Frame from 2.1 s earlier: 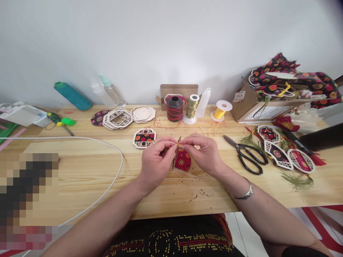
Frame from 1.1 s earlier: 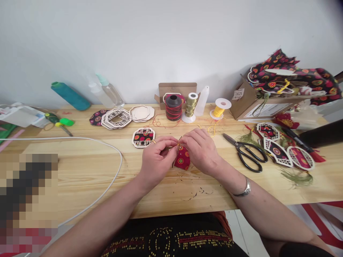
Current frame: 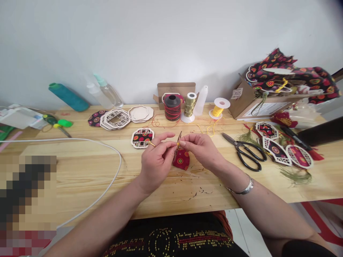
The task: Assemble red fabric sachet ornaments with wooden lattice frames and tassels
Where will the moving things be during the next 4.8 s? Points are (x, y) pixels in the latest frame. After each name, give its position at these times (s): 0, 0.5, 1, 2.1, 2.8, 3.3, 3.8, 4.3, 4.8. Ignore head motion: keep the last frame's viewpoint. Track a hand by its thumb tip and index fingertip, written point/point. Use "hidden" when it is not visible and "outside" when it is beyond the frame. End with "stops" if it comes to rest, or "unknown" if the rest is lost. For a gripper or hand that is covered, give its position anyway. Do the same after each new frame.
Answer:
left hand: (174, 146)/(178, 145) (175, 147)/(177, 145) (174, 147)/(177, 145) (175, 144)/(176, 148) (180, 148)/(175, 146) (176, 145)/(176, 146) (176, 140)/(175, 140) (177, 141)/(172, 140) (170, 139)/(169, 132)
right hand: (178, 142)/(178, 148) (179, 144)/(178, 146) (179, 144)/(179, 146) (182, 140)/(182, 145) (181, 140)/(183, 145) (181, 140)/(182, 145) (182, 138)/(182, 143) stops

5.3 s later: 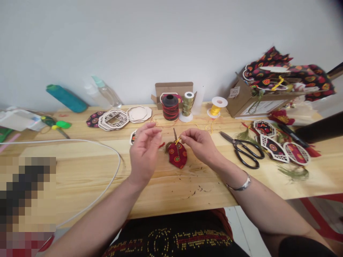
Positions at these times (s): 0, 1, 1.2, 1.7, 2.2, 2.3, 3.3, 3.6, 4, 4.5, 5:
fan-shaped wooden lattice frame: (176, 143) (176, 142) (176, 143) (176, 145) (177, 145) (177, 147) (184, 147) stops
green tassel with yellow cord: (177, 143) (177, 144) (177, 144) (176, 145) (176, 147) (176, 147) (169, 157) stops
right hand: (181, 137)/(182, 141) (179, 139)/(179, 144) (179, 138)/(179, 142) (179, 140)/(179, 145) (183, 132)/(183, 141) stops

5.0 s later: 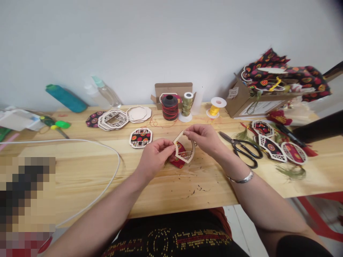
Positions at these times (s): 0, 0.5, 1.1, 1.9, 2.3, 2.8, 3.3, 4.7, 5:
fan-shaped wooden lattice frame: (184, 147) (185, 149) (188, 151) (188, 149) (189, 150) (188, 155) (159, 129) (180, 138) (181, 138)
green tassel with yellow cord: (169, 158) (167, 162) (169, 166) (171, 165) (173, 166) (174, 170) (162, 158) (173, 158) (173, 158)
left hand: (180, 146)/(177, 149) (178, 150)/(177, 151) (181, 153)/(181, 154) (182, 148)/(181, 149) (182, 149)/(183, 155) (182, 149)/(182, 151) (151, 129)/(153, 128) (171, 139)/(175, 139) (179, 145)/(180, 148)
right hand: (183, 132)/(186, 137) (183, 134)/(184, 139) (183, 135)/(185, 140) (185, 133)/(186, 137) (183, 135)/(184, 140) (181, 138)/(181, 145) (176, 149)/(177, 136) (185, 133)/(187, 138) (186, 132)/(188, 137)

